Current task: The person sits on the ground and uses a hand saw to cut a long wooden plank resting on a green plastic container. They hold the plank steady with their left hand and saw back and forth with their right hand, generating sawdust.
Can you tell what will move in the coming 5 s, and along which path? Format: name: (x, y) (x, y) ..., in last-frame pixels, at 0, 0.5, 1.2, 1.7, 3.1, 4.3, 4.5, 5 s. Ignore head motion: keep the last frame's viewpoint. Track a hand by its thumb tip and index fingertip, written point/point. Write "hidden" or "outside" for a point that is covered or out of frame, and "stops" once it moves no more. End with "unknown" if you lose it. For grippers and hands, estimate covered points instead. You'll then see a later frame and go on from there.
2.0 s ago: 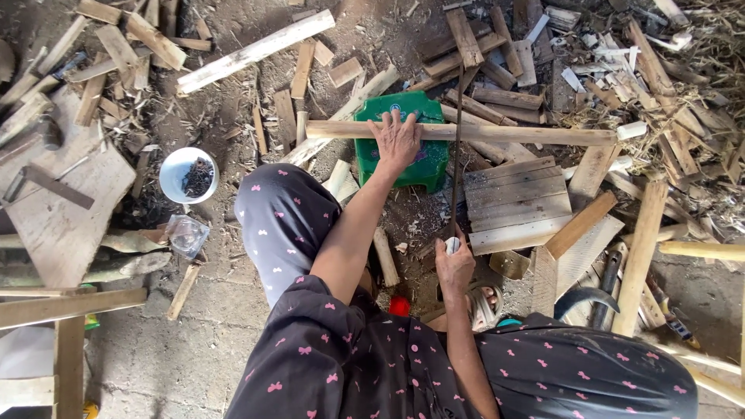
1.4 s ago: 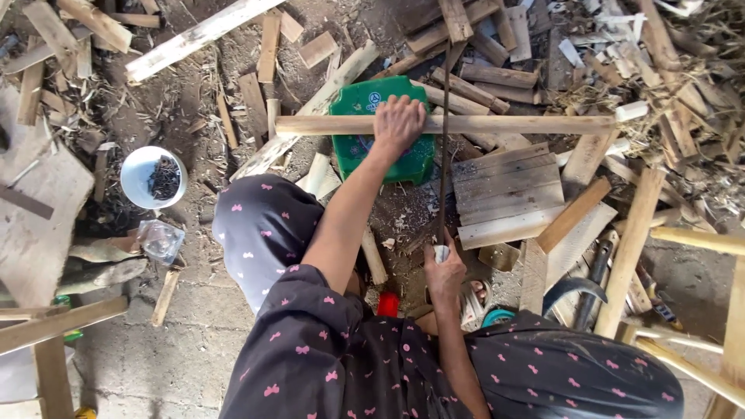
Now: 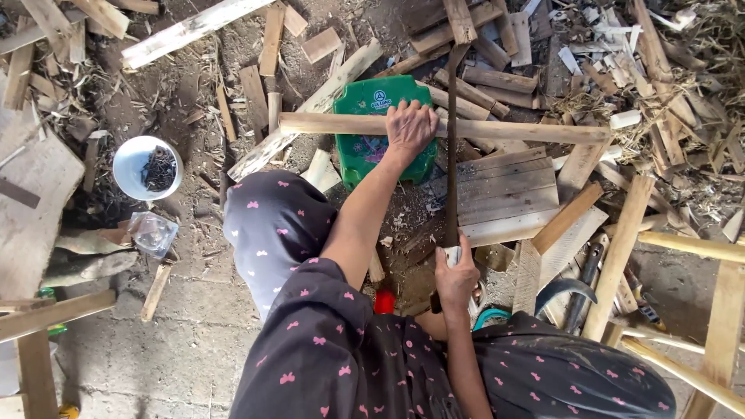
hand saw with white handle: (452, 163) (453, 144) (456, 124) (455, 118) (445, 158) (445, 156) (444, 137) (447, 135)
right hand: (436, 249)/(456, 231) (435, 233)/(458, 220) (440, 214)/(464, 205) (435, 214)/(456, 208) (433, 236)/(445, 225) (435, 237)/(444, 229) (434, 219)/(445, 212) (435, 206)/(441, 210)

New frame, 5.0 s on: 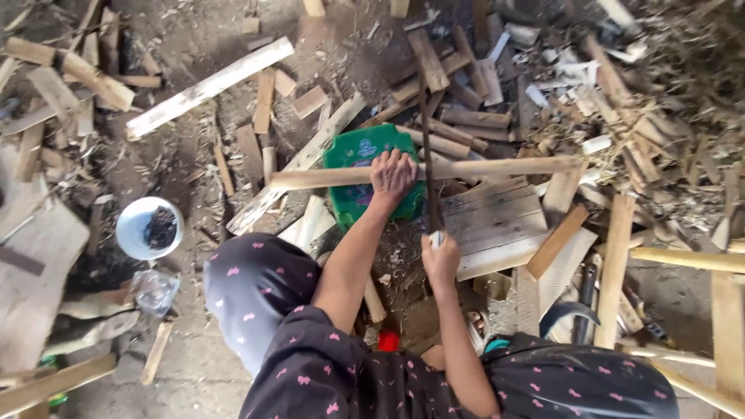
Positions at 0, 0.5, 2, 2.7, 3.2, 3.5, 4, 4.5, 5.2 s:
hand saw with white handle: (430, 163) (434, 161) (435, 171) (436, 172) (437, 178) (435, 178) (432, 182) (432, 172) (434, 182)
left hand: (410, 152)/(408, 160) (415, 150)/(406, 153) (411, 145)/(406, 154) (415, 150)/(405, 156) (417, 169)/(413, 155) (419, 162)/(408, 157) (411, 150)/(400, 160) (407, 152)/(403, 161) (404, 153)/(401, 163)
right hand: (426, 231)/(434, 235) (427, 238)/(436, 236) (430, 251)/(444, 251) (432, 250)/(442, 242) (434, 254)/(440, 251) (433, 256)/(441, 250) (431, 258)/(442, 242) (427, 251)/(442, 241) (427, 271)/(437, 273)

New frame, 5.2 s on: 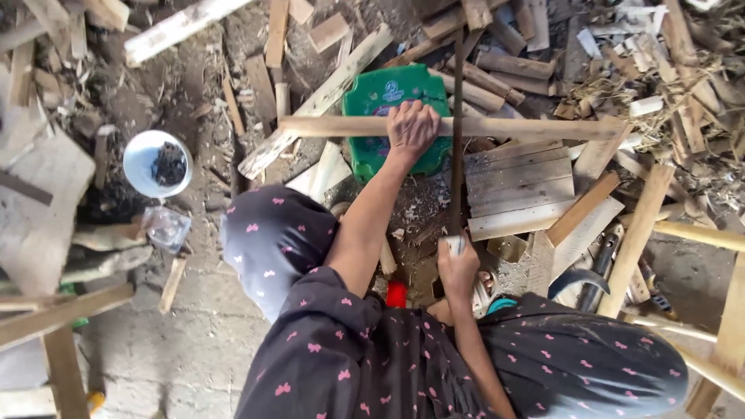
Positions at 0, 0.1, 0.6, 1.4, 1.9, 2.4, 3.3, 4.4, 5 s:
long wooden plank: (453, 127) (453, 129) (455, 132) (457, 120) (462, 115) (457, 123) (447, 112) (459, 100) (459, 108)
hand saw with white handle: (458, 145) (459, 145) (461, 121) (464, 105) (466, 93) (464, 123) (457, 141) (467, 140) (469, 161)
left hand: (430, 110)/(425, 121) (433, 111)/(427, 123) (434, 114)/(429, 123) (441, 108)/(434, 114) (438, 102)/(434, 115) (438, 101)/(433, 112) (435, 95)/(427, 104) (406, 126)/(404, 91) (406, 136)/(402, 99)
right hand: (439, 240)/(448, 243) (444, 233)/(452, 238) (445, 208)/(451, 212) (451, 195)/(461, 192) (450, 185)/(460, 186) (444, 210)/(456, 211) (445, 233)/(455, 234) (447, 224)/(450, 226) (447, 241)/(449, 242)

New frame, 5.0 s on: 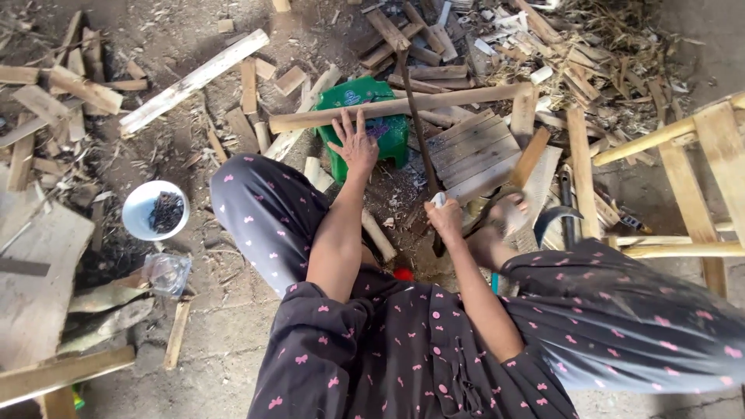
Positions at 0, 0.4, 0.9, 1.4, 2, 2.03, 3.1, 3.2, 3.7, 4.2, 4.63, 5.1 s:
long wooden plank: (402, 106) (408, 102) (410, 103) (416, 109) (402, 115) (401, 115) (394, 116) (392, 118) (385, 115) (381, 119) (375, 119) (381, 122)
hand saw with white handle: (420, 137) (425, 135) (426, 135) (430, 143) (415, 137) (414, 138) (406, 111) (404, 110) (400, 115) (397, 115) (401, 116) (407, 116)
left hand: (370, 138)/(359, 110) (370, 136)/(361, 107) (369, 141)/(361, 110) (371, 139)/(364, 109) (383, 108)/(374, 114) (383, 106)/(374, 114) (379, 106)/(377, 118) (381, 108)/(375, 119) (377, 103)/(369, 116) (373, 107)/(371, 124) (374, 103)/(372, 121) (384, 107)/(377, 123)
right hand: (425, 206)/(428, 210) (431, 204)/(434, 205) (429, 204)/(432, 207) (431, 209)/(441, 189) (423, 207)/(435, 193) (425, 207)/(436, 191) (411, 164)/(419, 164) (410, 163)/(415, 163) (406, 168)/(417, 160) (406, 170)/(414, 163) (409, 170)/(421, 161) (412, 167)/(423, 159)

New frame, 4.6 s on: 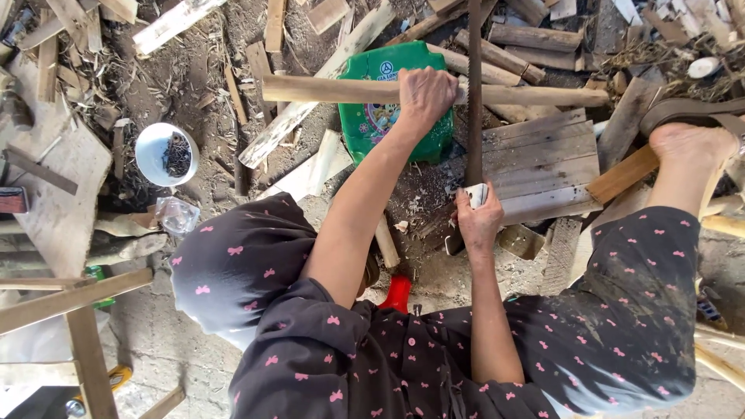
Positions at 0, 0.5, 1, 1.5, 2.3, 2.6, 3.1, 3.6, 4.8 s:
long wooden plank: (439, 93) (446, 99) (464, 102) (460, 106) (455, 107) (454, 108) (458, 108) (459, 113) (459, 115)
hand saw with white handle: (475, 107) (484, 109) (482, 106) (472, 102) (462, 98) (464, 116) (466, 96) (470, 105) (472, 104)
left hand: (445, 70)/(434, 94) (456, 80)/(440, 99) (432, 90)/(425, 101) (445, 89)/(435, 92) stops
right hand: (459, 190)/(480, 178) (464, 188)/(484, 175) (466, 190)/(472, 196) (458, 191)/(472, 189) (454, 185)/(462, 178) (454, 204)/(466, 199) (451, 189)/(458, 194) (454, 197)/(459, 202) (450, 202)/(467, 197)

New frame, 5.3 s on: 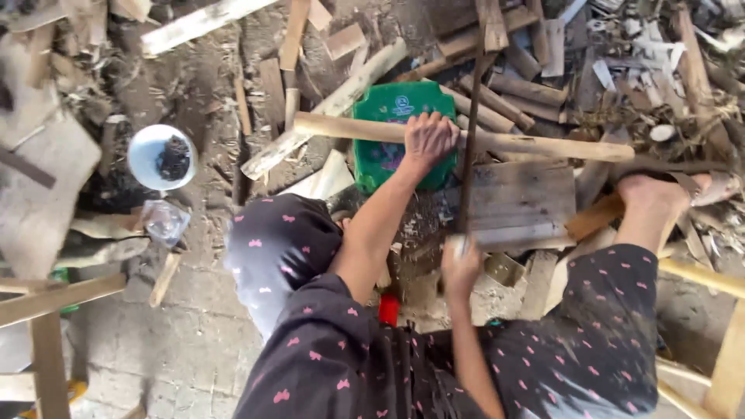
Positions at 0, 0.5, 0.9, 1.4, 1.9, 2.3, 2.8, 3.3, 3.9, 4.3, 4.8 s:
long wooden plank: (462, 139) (462, 133) (458, 131) (460, 142) (466, 121) (462, 124) (460, 127) stops
hand saw with white handle: (469, 145) (467, 160) (464, 151) (464, 173) (470, 154) (469, 163) (472, 164) (470, 164) (470, 130) (471, 129) (467, 138)
right hand: (448, 236)/(461, 227) (437, 253)/(456, 239) (440, 247)/(450, 242) (433, 258)/(451, 245) (453, 254)/(477, 228) (457, 255)/(480, 229) (465, 254)/(486, 230) (455, 260)/(474, 245) (454, 214)/(471, 206) (455, 210)/(474, 203) (449, 223)/(461, 220)

